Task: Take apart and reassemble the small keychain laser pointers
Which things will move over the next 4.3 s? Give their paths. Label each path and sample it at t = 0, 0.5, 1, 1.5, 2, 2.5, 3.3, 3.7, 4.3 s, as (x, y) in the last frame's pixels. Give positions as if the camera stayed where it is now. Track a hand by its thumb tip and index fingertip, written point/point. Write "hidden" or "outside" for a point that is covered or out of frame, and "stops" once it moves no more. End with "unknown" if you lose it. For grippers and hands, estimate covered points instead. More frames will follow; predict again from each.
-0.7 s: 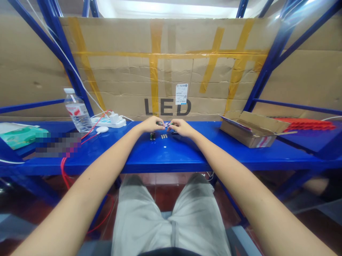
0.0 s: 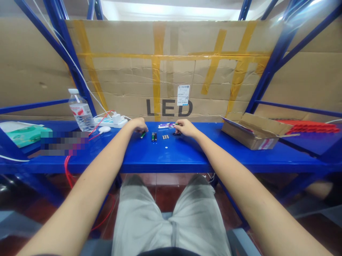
green laser pointer tube: (143, 134) (149, 137) stops
small dark green laser pointer part: hidden hidden hidden hidden (171, 124) (171, 125) (176, 124) (179, 123) (180, 131)
left hand: (147, 133)/(143, 131) (153, 136)/(151, 134) (151, 134)/(150, 133) (172, 127)/(173, 126) (169, 125)/(170, 124) (170, 126)/(171, 125) (163, 123)/(164, 122) (147, 127)/(149, 125) (148, 133)/(149, 133)
right hand: (173, 126)/(176, 130) (173, 127)/(177, 130) (173, 128)/(176, 131) (171, 129)/(173, 131) (171, 128)/(168, 129) (172, 127)/(170, 128) (175, 125)/(174, 124) (178, 126)/(176, 123) (181, 130)/(181, 128)

